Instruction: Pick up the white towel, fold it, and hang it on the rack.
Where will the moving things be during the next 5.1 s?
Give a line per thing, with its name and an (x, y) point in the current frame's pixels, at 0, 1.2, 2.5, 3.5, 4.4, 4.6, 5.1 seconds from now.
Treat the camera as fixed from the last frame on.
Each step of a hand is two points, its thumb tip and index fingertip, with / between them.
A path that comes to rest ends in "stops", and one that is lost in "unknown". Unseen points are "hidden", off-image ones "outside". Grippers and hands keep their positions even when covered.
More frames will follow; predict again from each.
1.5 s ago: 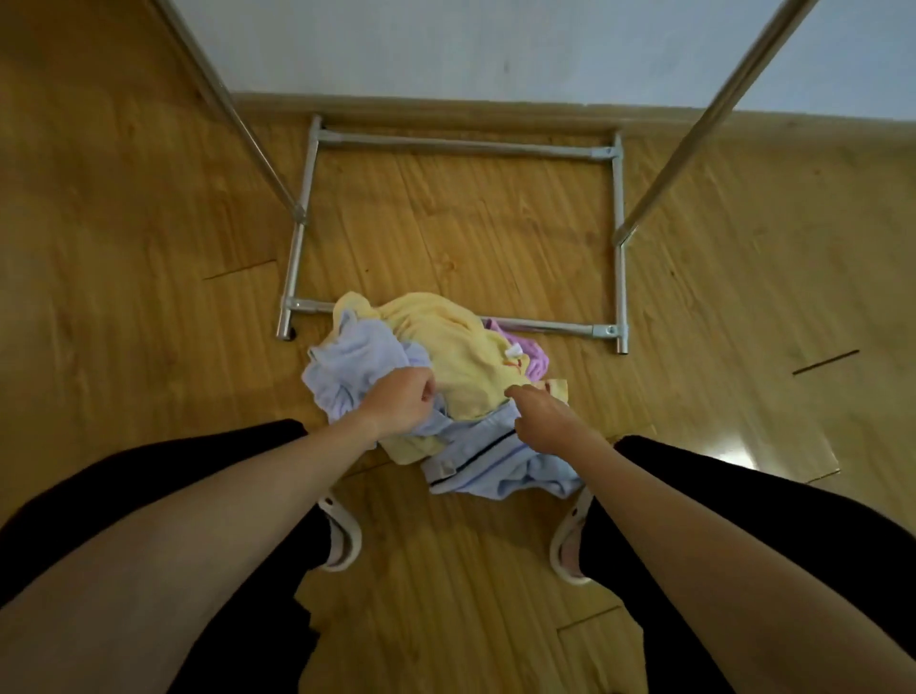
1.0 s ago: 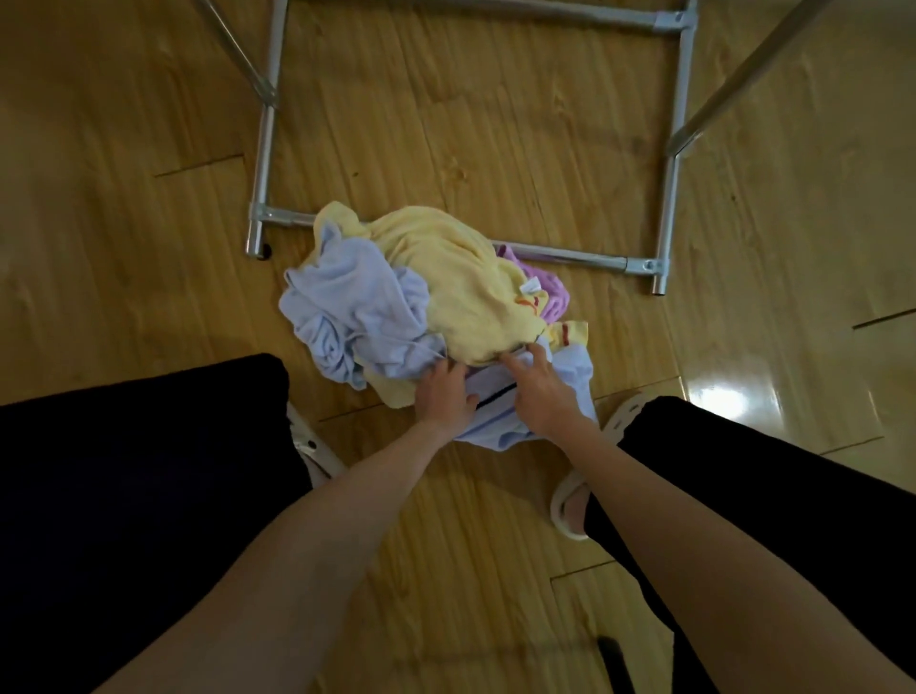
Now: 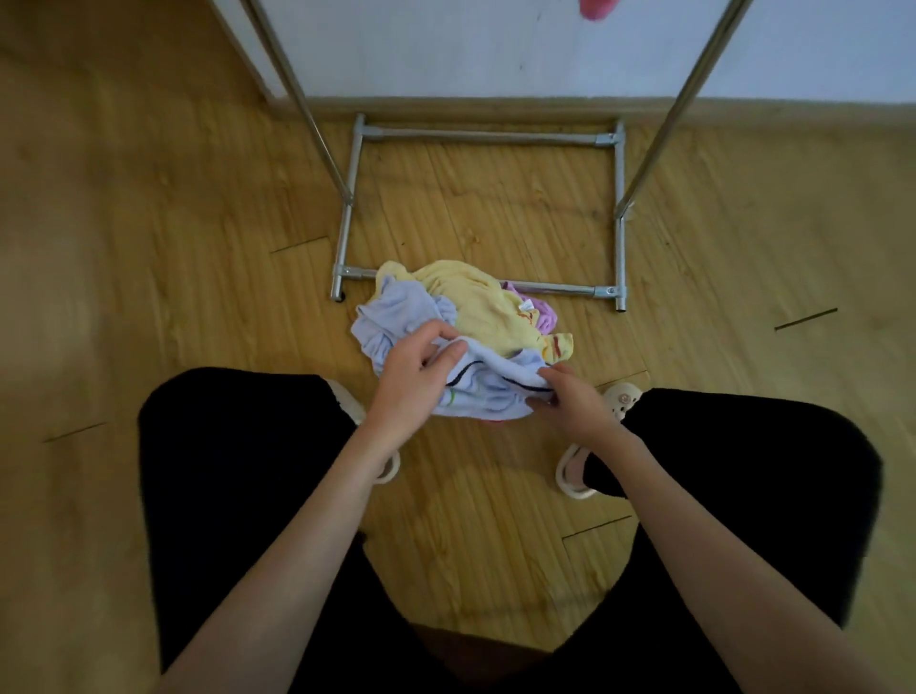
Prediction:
white towel with black, blue and green stripes: (490, 384) (370, 593) outside outside hidden hidden outside
left hand: (463, 341)/(465, 350) (155, 225)/(174, 248) (358, 329)/(326, 389) (47, 479)/(129, 393) unknown
right hand: (531, 399)/(535, 393) (626, 361)/(640, 381) (513, 469)/(509, 465) (587, 362)/(608, 384) unknown

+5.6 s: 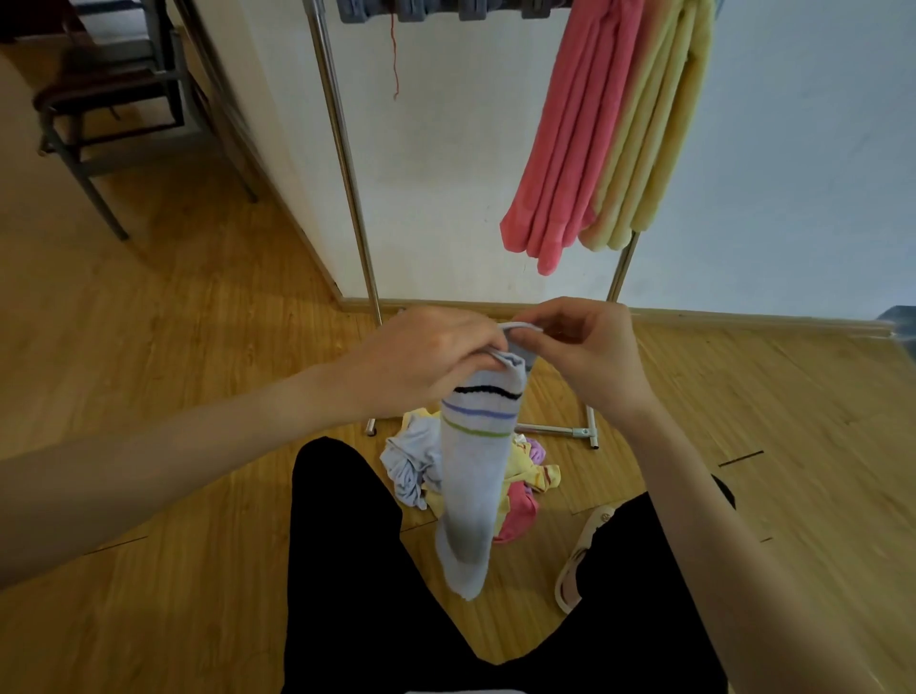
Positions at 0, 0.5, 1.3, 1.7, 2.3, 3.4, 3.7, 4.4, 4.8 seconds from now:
white towel with black, blue and green stripes: (475, 461) (484, 440) (507, 383) (523, 388) (488, 377) (520, 141) outside (526, 126) (518, 147)
left hand: (503, 354)/(501, 352) (509, 338)/(500, 331) (496, 409)/(493, 383) (501, 404)/(494, 419) (529, 333)/(523, 349) (477, 120)/(502, 102) outside (503, 24)/outside (518, 78)/(540, 14)
right hand: (514, 332)/(514, 324) (527, 344)/(508, 322) (542, 273)/(544, 237) (643, 324)/(663, 303) (546, 344)/(517, 339) (605, 111)/(555, 107) outside (549, 82)/(553, 14) (549, 104)/(547, 38)

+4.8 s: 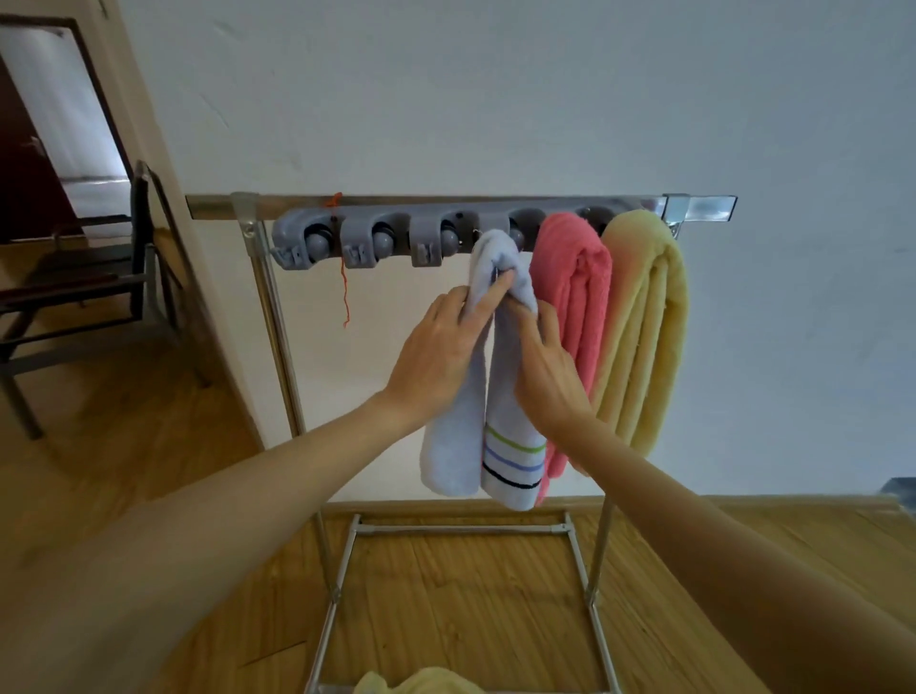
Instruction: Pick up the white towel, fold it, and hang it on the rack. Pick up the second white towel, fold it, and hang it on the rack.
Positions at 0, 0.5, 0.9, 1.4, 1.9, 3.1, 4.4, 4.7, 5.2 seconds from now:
white towel with black, blue and green stripes: (487, 379) (489, 377) (453, 419) (487, 413) stops
left hand: (482, 327)/(501, 271) (465, 415)/(450, 414) (411, 449)/(403, 445) (420, 585)/(424, 572) outside outside outside outside outside
right hand: (520, 347)/(510, 288) (517, 413)/(520, 421) (496, 439)/(495, 440) (483, 577)/(485, 558) outside outside (589, 678)/(566, 685) outside outside

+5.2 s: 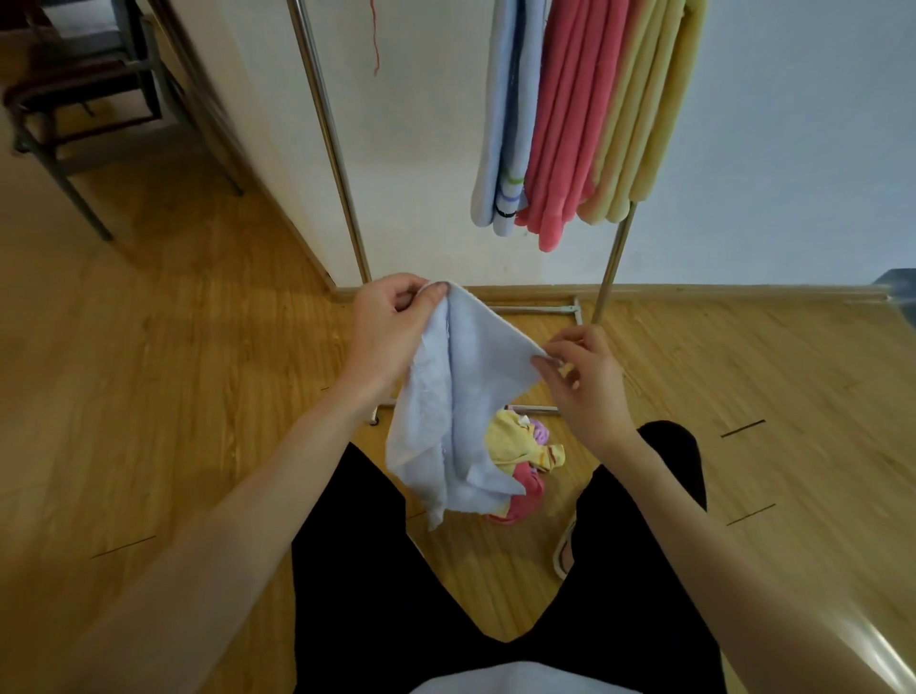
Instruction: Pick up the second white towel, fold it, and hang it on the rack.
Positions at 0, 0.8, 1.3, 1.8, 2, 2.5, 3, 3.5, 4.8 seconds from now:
plain white towel: (455, 401) (448, 405) (459, 363) (472, 315) (491, 356) (511, 417) (501, 405) (496, 382) (501, 310)
left hand: (440, 282)/(446, 295) (449, 263)/(450, 275) (399, 208)/(403, 220) (396, 155)/(384, 167) (411, 221)/(424, 221) (453, 341)/(515, 347) (520, 315)/(511, 324) (529, 257)/(502, 270) (488, 378)/(481, 370)
right hand: (537, 359)/(536, 356) (445, 414)/(444, 397) (537, 294)/(541, 298) (583, 173)/(590, 170) (579, 196)/(591, 170) (558, 235)/(544, 220) (559, 254)/(554, 249) (533, 253)/(527, 248) (556, 162)/(546, 149)

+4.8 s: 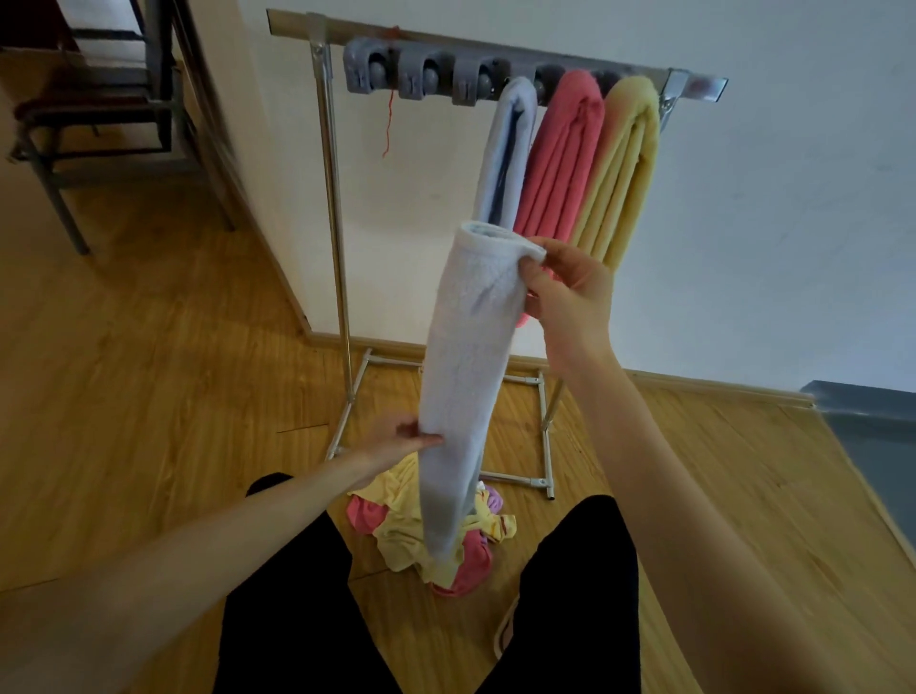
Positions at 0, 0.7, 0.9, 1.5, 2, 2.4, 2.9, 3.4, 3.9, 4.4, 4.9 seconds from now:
plain white towel: (465, 379) (421, 388) (436, 388) (473, 349) (485, 245) (524, 42) (516, 168) (515, 213) (509, 213) (522, 208) (507, 211)
left hand: (448, 438)/(442, 430) (467, 342)/(452, 352) (482, 340)/(453, 347) (451, 329)/(431, 350) (435, 203)/(452, 229) (459, 43)/outside (479, 76)/(516, 6) (472, 154)/(503, 104) (465, 217)/(454, 224) (512, 226)/(486, 222) (448, 238)/(434, 234)
right hand: (525, 262)/(517, 251) (516, 446)/(517, 423) (498, 371)/(481, 357) (547, 312)/(543, 316) (576, 224)/(543, 230) (591, 27)/(573, 13) (550, 109)/(545, 83) (538, 172)/(540, 124) (535, 213)/(551, 171) (548, 235)/(554, 238) (507, 255)/(514, 240)

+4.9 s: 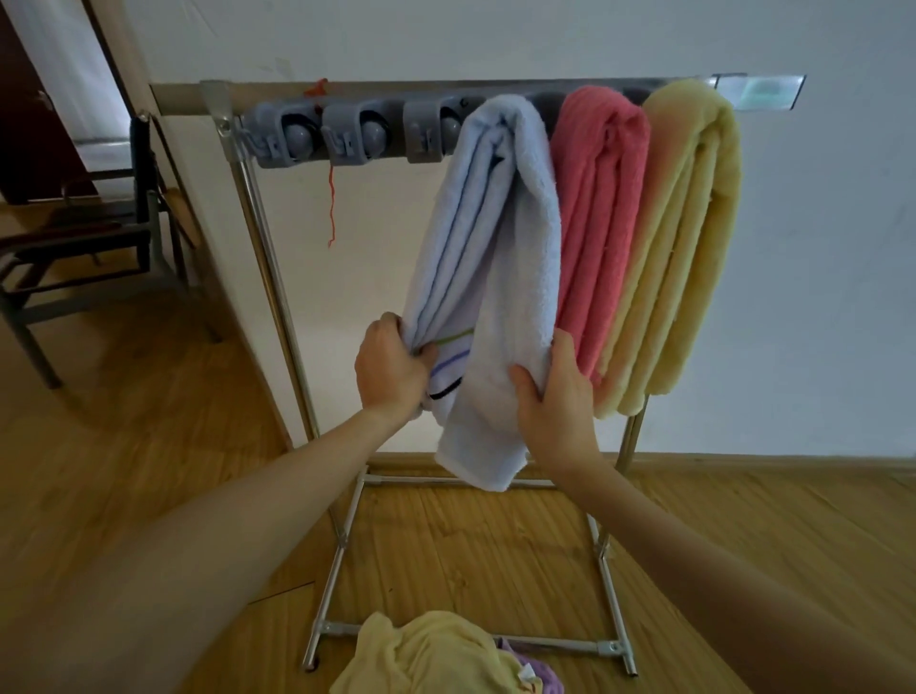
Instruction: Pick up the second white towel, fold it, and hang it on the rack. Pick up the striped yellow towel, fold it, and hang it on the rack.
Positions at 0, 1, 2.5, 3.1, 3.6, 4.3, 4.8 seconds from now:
plain white towel: (511, 293) (418, 295) stops
yellow towel with red stripes: (429, 658) (429, 658) (465, 674) (478, 674) outside outside outside
left hand: (431, 344)/(410, 341) (436, 531)/(439, 518) (462, 682)/(465, 682) (426, 630)/(428, 626) (457, 608)/(463, 615) outside (384, 690)/outside
right hand: (523, 364)/(531, 339) (502, 548)/(502, 510) outside (582, 676)/(582, 688) (545, 620)/(536, 647) (556, 502)/(537, 548) (571, 529)/(577, 543)

